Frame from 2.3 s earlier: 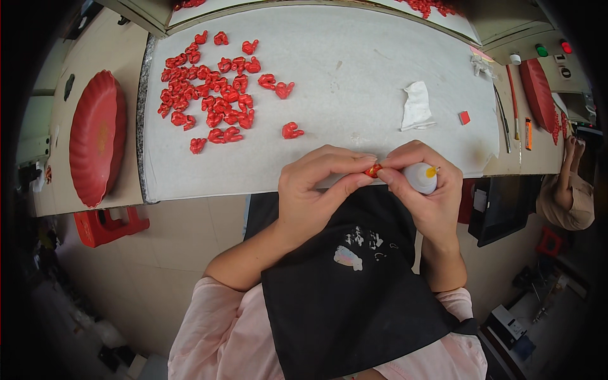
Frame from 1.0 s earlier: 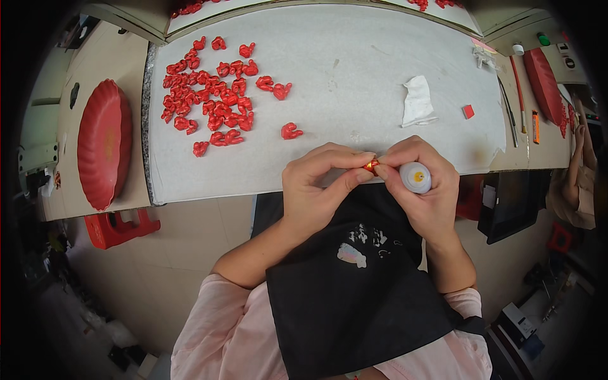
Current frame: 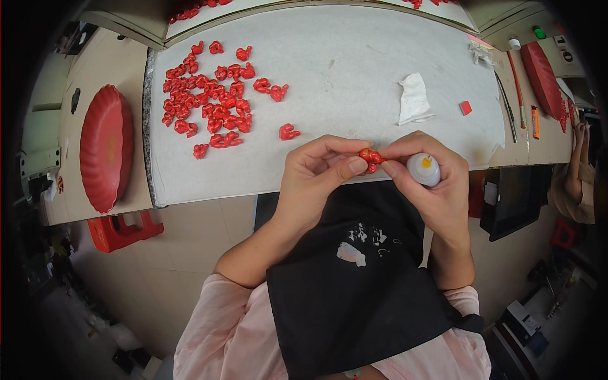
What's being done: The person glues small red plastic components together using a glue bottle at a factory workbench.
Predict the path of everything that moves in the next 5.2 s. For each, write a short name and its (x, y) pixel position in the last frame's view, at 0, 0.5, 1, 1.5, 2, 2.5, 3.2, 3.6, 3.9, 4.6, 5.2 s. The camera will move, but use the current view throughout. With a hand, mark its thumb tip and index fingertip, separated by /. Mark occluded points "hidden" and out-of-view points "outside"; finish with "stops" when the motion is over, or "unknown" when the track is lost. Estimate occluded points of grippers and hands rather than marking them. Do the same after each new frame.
glue bottle with yellow nozzle: (424, 169) (428, 176) (419, 183) (414, 181) (422, 167) (450, 171) (453, 169) (458, 171) (450, 164) (457, 228) (443, 227)
red plastic figurine with gold detail: (370, 158) (360, 155) (371, 166) (368, 165) (353, 130) (312, 94) (265, 59) stops
red plastic figurine with gold detail: hidden hidden hidden hidden hidden hidden hidden hidden (358, 117) (379, 169) (383, 174)
left hand: (360, 162)/(366, 143) (337, 149)/(363, 141) (361, 177)/(364, 155) (360, 174)/(364, 157) (338, 139)/(341, 123) (261, 71)/(262, 62) outside outside (358, 122)/(369, 107) (367, 170)/(380, 151) (370, 175)/(387, 155)
right hand: (388, 166)/(388, 150) (391, 170)/(395, 155) (381, 173)/(390, 160) (377, 172)/(386, 162) (385, 159)/(389, 143) (420, 163)/(425, 147) (430, 160)/(435, 150) (433, 166)/(446, 146) (441, 176)/(447, 142) (425, 257)/(471, 217) (413, 251)/(458, 217)

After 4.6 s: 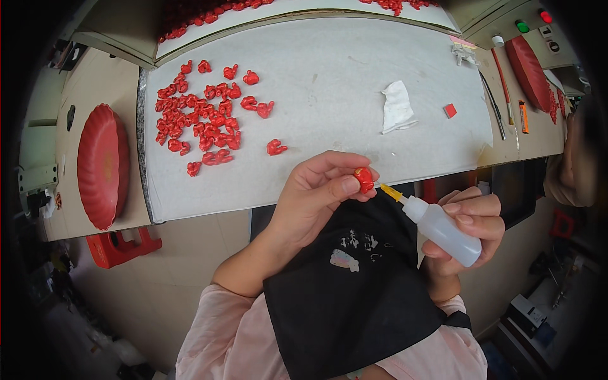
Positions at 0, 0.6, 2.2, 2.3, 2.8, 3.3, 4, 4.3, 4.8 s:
glue bottle with yellow nozzle: (442, 231) (429, 231) (433, 216) (444, 209) outside outside (429, 181) (414, 208) (422, 192)
red plastic figurine with gold detail: (364, 179) (367, 184) (357, 171) (355, 167) (326, 159) (323, 152) (366, 173) (369, 176) (373, 181)
small red plastic attachment: hidden hidden hidden hidden hidden hidden (384, 165) (376, 174) (379, 181)
left hand: (352, 180)/(365, 161) (355, 185)/(371, 164) (353, 183)/(354, 161) (348, 179)/(350, 157) (315, 163)/(320, 143) (309, 158)/(315, 138) (357, 176)/(364, 157) (365, 184)/(366, 163) (368, 192)/(367, 173)
right hand: (412, 260)/(455, 219) (400, 256)/(443, 219) (401, 236)/(446, 203) (412, 229)/(458, 197) outside outside (390, 172)/(391, 162) (383, 183)/(388, 173) (384, 185)/(388, 177)

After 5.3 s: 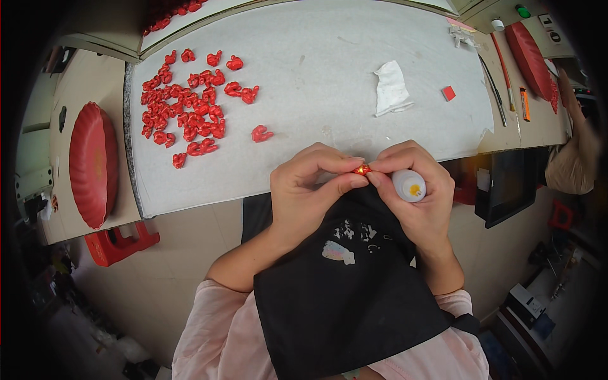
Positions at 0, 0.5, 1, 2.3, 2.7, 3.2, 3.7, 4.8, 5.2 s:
glue bottle with yellow nozzle: (409, 186) (407, 188) (408, 182) (450, 161) (436, 179) (416, 190) (434, 175) (444, 151) (460, 188)
red plastic figurine with gold detail: (362, 170) (361, 169) (363, 167) (356, 148) (361, 153) (368, 162) (320, 106) (251, 75) (251, 75)
small red plastic attachment: (367, 169) (366, 168) (368, 165) (359, 146) (372, 155) (373, 162) (328, 105) (258, 69) (258, 69)
red plastic figurine with gold detail: hidden hidden hidden hidden hidden hidden hidden outside (341, 149)
left hand: (359, 179)/(358, 164) (358, 179)/(357, 164) (356, 175)/(360, 157) (334, 144)/(360, 131) (350, 164)/(352, 140) (355, 168)/(360, 151) (307, 116)/(311, 100) outside (329, 153)/(343, 129)
right hand: (372, 176)/(380, 170) (369, 177)/(380, 170) (372, 174)/(381, 165) (408, 155)/(415, 136) (392, 169)/(400, 153) (373, 168)/(385, 159) (393, 158)/(405, 141) (433, 163)/(450, 129) (445, 211)/(472, 174)

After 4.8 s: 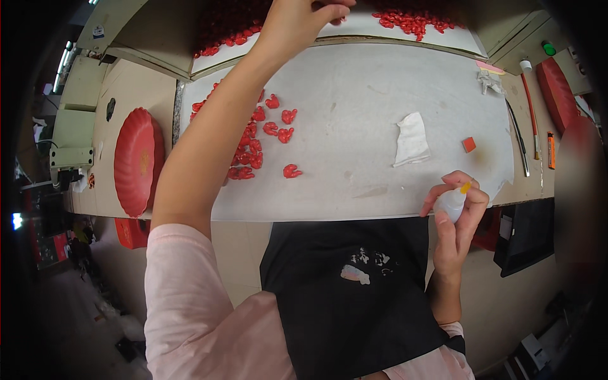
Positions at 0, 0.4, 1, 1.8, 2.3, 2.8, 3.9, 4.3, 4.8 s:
glue bottle with yellow nozzle: (450, 204) (451, 243) (406, 271) (404, 270) (404, 268) (403, 267) (405, 267) (406, 260) (411, 25)
red plastic figurine with gold detail: (337, 19) (353, 197) (360, 216) (362, 215) (362, 214) (361, 213) (362, 211) (363, 210) (327, 178)
left hand: (344, 11)/(349, 8) (342, 199)/(356, 180) (348, 214)/(362, 199) (350, 213)/(363, 197) unknown
right hand: (440, 214)/(459, 183) (431, 263)/(467, 231) (374, 290)/(418, 264) (372, 285)/(414, 262) (371, 283)/(415, 262) (372, 279)/(414, 260) (373, 271)/(413, 261) (377, 271)/(421, 252) (400, 33)/(403, 25)

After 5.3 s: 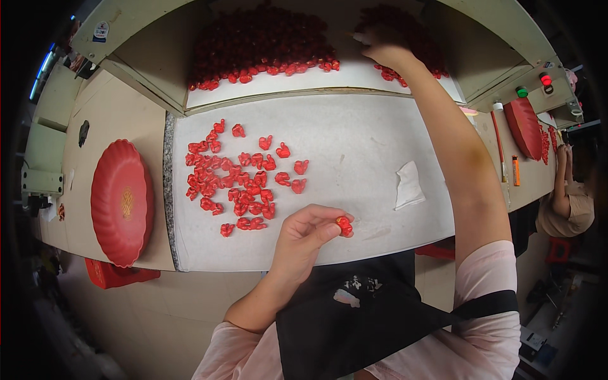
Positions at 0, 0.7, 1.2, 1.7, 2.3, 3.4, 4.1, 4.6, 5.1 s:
glue bottle with yellow nozzle: (367, 38) (430, 234) (424, 267) (420, 258) (414, 257) (409, 263) (419, 257) (418, 248) (404, 235)
red plastic figurine with gold detail: (344, 226) (373, 234) (385, 250) (384, 249) (380, 249) (378, 251) (393, 245) (391, 237) (370, 225)
small red plastic attachment: hidden (392, 232) (391, 250) (389, 249) (384, 247) (382, 250) hidden hidden (374, 225)
left hand: (336, 229)/(341, 216) (367, 239)/(369, 225) (378, 256)/(383, 243) (376, 256)/(380, 245) (371, 255)/(376, 244) (372, 257)/(377, 247) (386, 253)/(389, 244) (387, 247)/(389, 238) (363, 233)/(369, 224)
right hand: (365, 50)/(366, 39) (395, 236)/(399, 229) (389, 260)/(400, 252) (391, 253)/(396, 249) (387, 255)/(394, 248) (384, 258)/(392, 254) (398, 248)/(405, 250) (397, 241)/(405, 243) (379, 231)/(384, 226)

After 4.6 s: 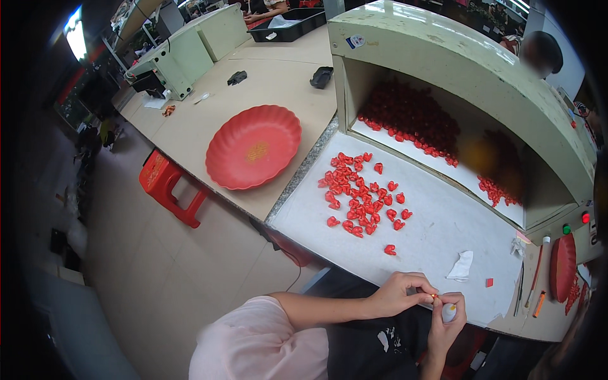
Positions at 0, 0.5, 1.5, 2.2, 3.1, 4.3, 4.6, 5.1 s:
glue bottle with yellow nozzle: (448, 312) (447, 294) (457, 304) (448, 307) (462, 314) (468, 314) (469, 312) (457, 319)
red plastic figurine with gold detail: (434, 296) (429, 277) (426, 280) (428, 287) (416, 195) (413, 201) stops
small red plastic attachment: hidden (432, 278) (429, 280) (433, 289) (419, 196) stops
left hand: (429, 299)/(434, 294) (421, 279)/(429, 274) (417, 271)/(428, 271) (418, 289)/(426, 278) (409, 196)/(423, 188) (460, 127)/(460, 125) (463, 148)/(464, 141) (431, 270)/(442, 265)
right hand: (437, 300)/(442, 303) (432, 282)/(437, 281) (439, 294)/(446, 284) (431, 293)/(439, 287) (448, 299)/(458, 291) (455, 302)/(464, 294) (461, 313)/(479, 301) (448, 320)/(465, 297)

